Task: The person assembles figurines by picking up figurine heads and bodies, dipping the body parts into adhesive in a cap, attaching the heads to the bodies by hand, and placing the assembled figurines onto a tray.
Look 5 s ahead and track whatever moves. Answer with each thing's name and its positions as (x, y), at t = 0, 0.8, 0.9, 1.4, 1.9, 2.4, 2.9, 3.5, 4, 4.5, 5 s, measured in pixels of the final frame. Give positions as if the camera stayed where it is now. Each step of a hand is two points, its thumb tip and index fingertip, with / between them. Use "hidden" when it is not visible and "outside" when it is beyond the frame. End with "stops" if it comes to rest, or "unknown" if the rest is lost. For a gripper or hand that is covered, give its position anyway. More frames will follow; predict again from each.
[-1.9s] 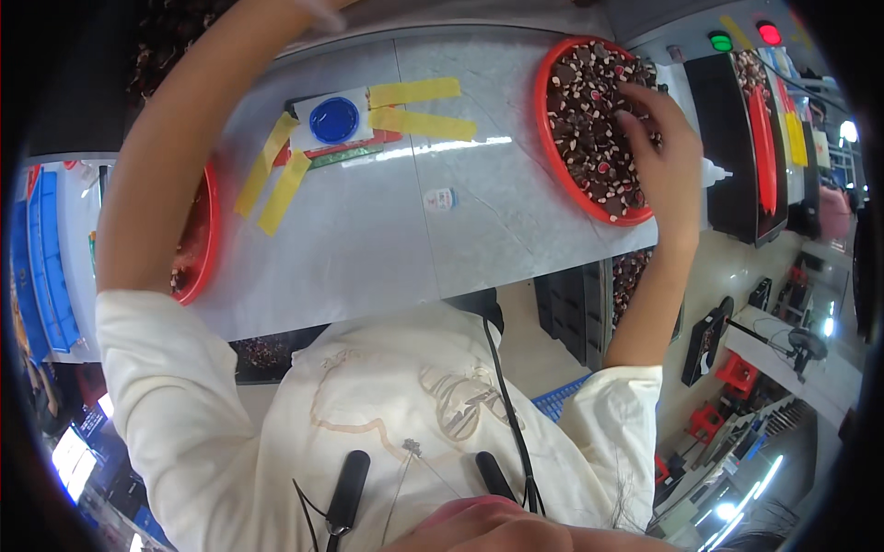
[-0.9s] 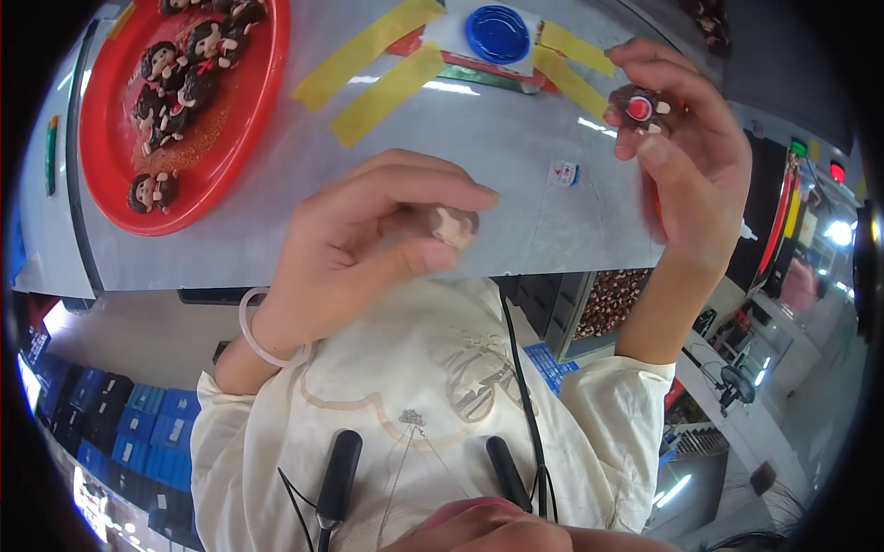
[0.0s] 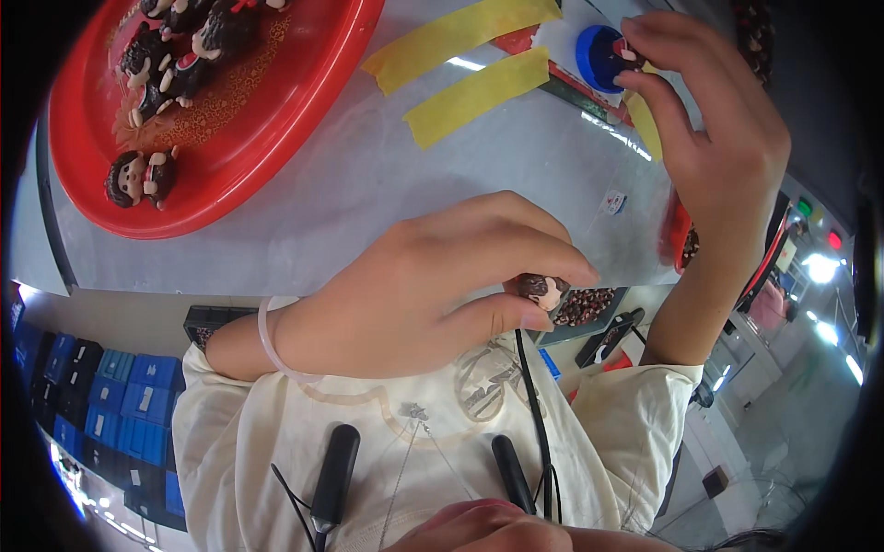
brown figurine head with red bow: (540, 291) (543, 290) (543, 288) (546, 278) (542, 236) (542, 237) (541, 233) (526, 224) (552, 234) (534, 224) (543, 208)
brown figurine body with red bib: (622, 55) (614, 51) (621, 51) (612, 59) (689, 122) (612, 252) (581, 250) (569, 238) (587, 229) (567, 228) (548, 250)
right hand: (633, 67)/(634, 32) (624, 62)/(626, 34) (635, 66)/(635, 37) (624, 73)/(642, 45) (682, 145)/(710, 97) (593, 284)/(659, 237) (569, 248)/(613, 238) (545, 256)/(604, 226) (511, 247)/(603, 189) (524, 243)/(596, 201) (540, 250)/(584, 240)

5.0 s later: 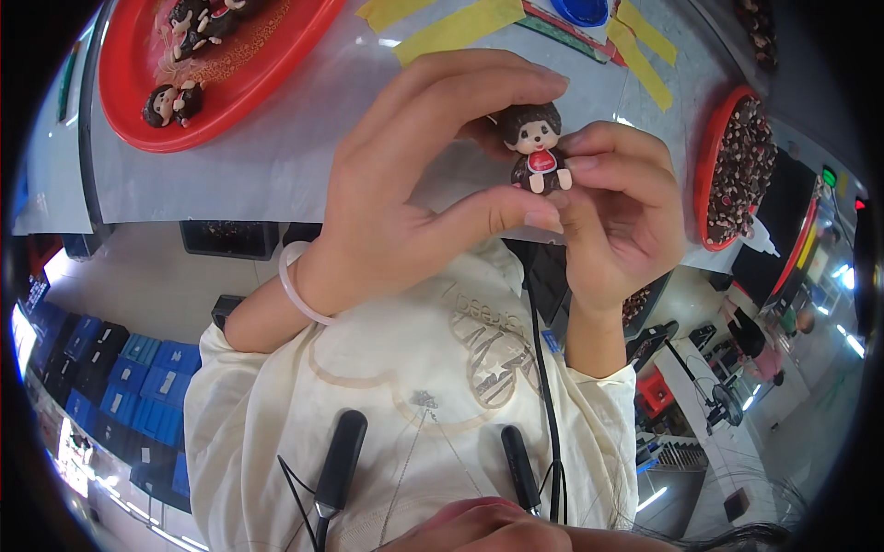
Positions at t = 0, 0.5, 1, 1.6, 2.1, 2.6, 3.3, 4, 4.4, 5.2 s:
brown figurine head with red bow: (530, 127) (529, 133) (498, 145) hidden hidden hidden hidden hidden hidden hidden
brown figurine body with red bib: (541, 171) (532, 176) (508, 190) hidden hidden hidden hidden hidden hidden hidden
assembled monkey figurine with red bow: hidden hidden hidden hidden outside (521, 196) (527, 173) (541, 179) (536, 192) (532, 223)
left hand: (535, 221)/(533, 76) (542, 223)/(536, 85) (500, 212)/(499, 82) outside outside (483, 224)/(562, 159) (531, 248)/(532, 110) (538, 272)/(553, 112) (548, 269)/(556, 127) (536, 260)/(565, 172)
right hand: (539, 183)/(577, 158) (551, 199)/(577, 167) (578, 176)/(587, 159) (577, 171)/(584, 159) (578, 173)/(587, 158) (526, 224)/(564, 131) (542, 198)/(565, 124) (549, 180)/(557, 121) (539, 192)/(546, 132) (538, 209)/(557, 180)

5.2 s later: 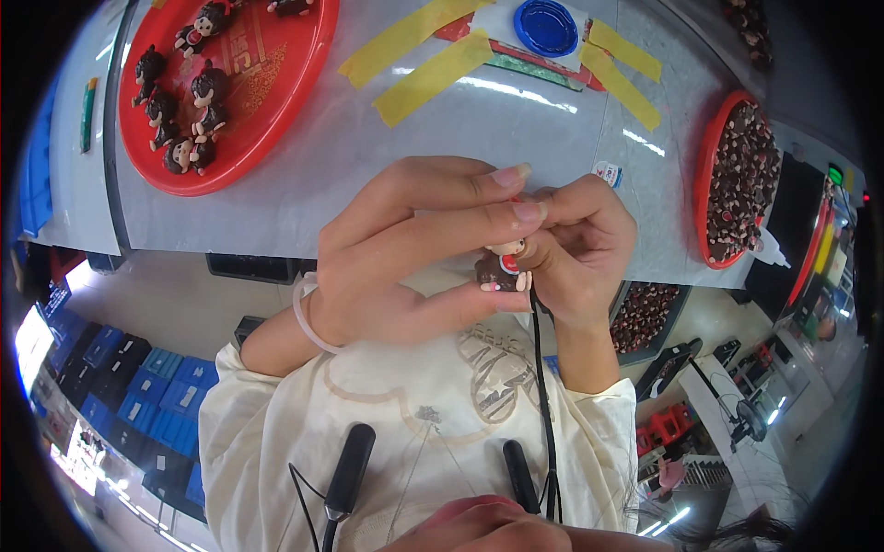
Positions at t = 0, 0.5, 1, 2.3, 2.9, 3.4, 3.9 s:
assembled monkey figurine with red bow: (506, 258) (504, 260) (514, 234) (525, 210) (530, 201) (534, 199) (540, 175)
left hand: (512, 292)/(525, 210) (509, 286)/(524, 220) (515, 295)/(531, 194) (520, 263)/(494, 162) (506, 243)/(494, 185) (509, 244)/(493, 192) (503, 213)/(498, 173)
right hand: (514, 243)/(531, 214) (510, 242)/(527, 218) (548, 223)/(564, 178) (544, 218)/(550, 148) (541, 214)/(550, 150) (559, 211)/(569, 142) (507, 259)/(564, 116)

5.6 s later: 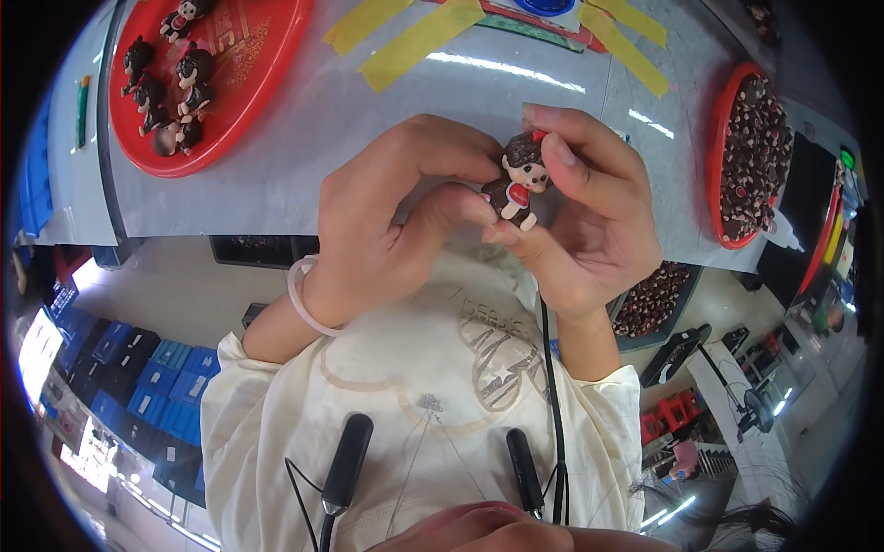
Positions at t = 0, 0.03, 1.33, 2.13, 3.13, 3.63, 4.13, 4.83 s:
assembled monkey figurine with red bow: hidden hidden (211, 11) (513, 212) (293, 102) (175, 3) hidden hidden
left hand: (492, 201)/(484, 168) (490, 198)/(483, 167) (267, 28)/outside (496, 259)/(489, 154) (336, 145)/(327, 80) (207, 11)/outside unknown
right hand: (481, 228)/(540, 147) (481, 225)/(539, 149) (495, 207)/(508, 158) (511, 229)/(533, 161) (508, 200)/(528, 159) (500, 200)/(488, 173) (549, 232)/(542, 216) (780, 211)/(792, 196)

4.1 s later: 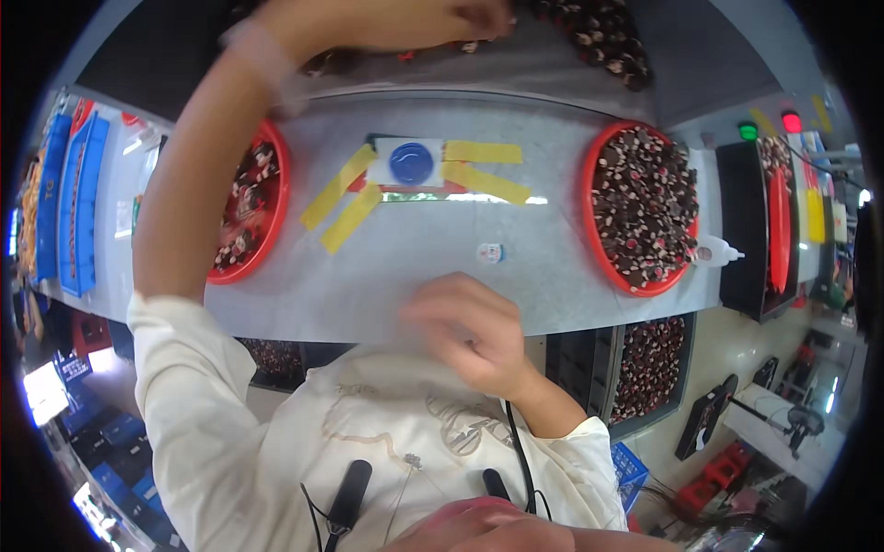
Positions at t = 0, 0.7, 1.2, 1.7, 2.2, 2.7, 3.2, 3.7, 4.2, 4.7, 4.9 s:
brown figurine head with red bow: hidden hidden (382, 331) (385, 316) (404, 320) (413, 329) (418, 330) (418, 321) (397, 299) (375, 288) (375, 289)
brown figurine body with red bib: hidden hidden hidden (551, 172) (433, 151) (420, 164) (423, 171) (422, 171) (431, 154) (416, 272) (411, 286)
left hand: (462, 36)/(472, 16) (566, 27)/(573, 18) (393, 363)/(401, 325) (391, 337)/(399, 305) (407, 344)/(416, 302) (413, 348)/(427, 314) (418, 347)/(433, 315) (419, 342)/(432, 306) (397, 326)/(406, 280) (363, 304)/(385, 256) (366, 308)/(385, 257)
right hand: (432, 329)/(408, 318) (687, 229)/(691, 208) (694, 186)/(689, 161) (551, 179)/(533, 143) (444, 164)/(420, 133) (428, 170)/(412, 150) (431, 175)/(416, 155) (431, 175)/(417, 155) (437, 169)/(426, 136) (422, 313)/(418, 244) (416, 317)/(413, 263)

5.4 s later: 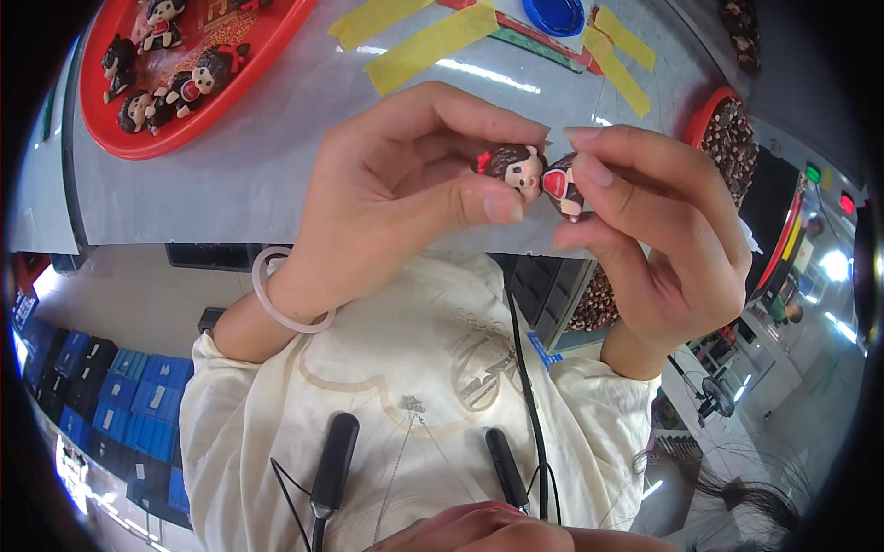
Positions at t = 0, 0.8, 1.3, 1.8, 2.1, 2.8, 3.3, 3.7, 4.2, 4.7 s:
brown figurine head with red bow: (515, 171) (510, 158) (481, 149) (428, 134) (207, 44) hidden hidden hidden hidden hidden
brown figurine body with red bib: (564, 185) (556, 168) (449, 127) (383, 121) (174, 48) hidden hidden hidden hidden hidden
brown figurine head with cream face: hidden hidden hidden hidden hidden hidden hidden hidden (488, 191) (517, 210)
brown figurine body with red bib: hidden hidden hidden hidden hidden hidden (754, 202) (738, 210) (712, 167) (596, 11)
left hand: (529, 211)/(522, 124) (523, 191)/(519, 116) (470, 160)/(515, 99) (339, 106)/(423, 26) (214, 53)/outside unknown
right hand: (539, 227)/(583, 169) (530, 209)/(570, 148) (729, 191)/(755, 164) (722, 179)/(727, 158) (721, 188)/(731, 173) (749, 190)/(753, 182) (754, 213)/(763, 195) (744, 232)/(750, 201) (705, 191)/(718, 134) (605, 31)/outside

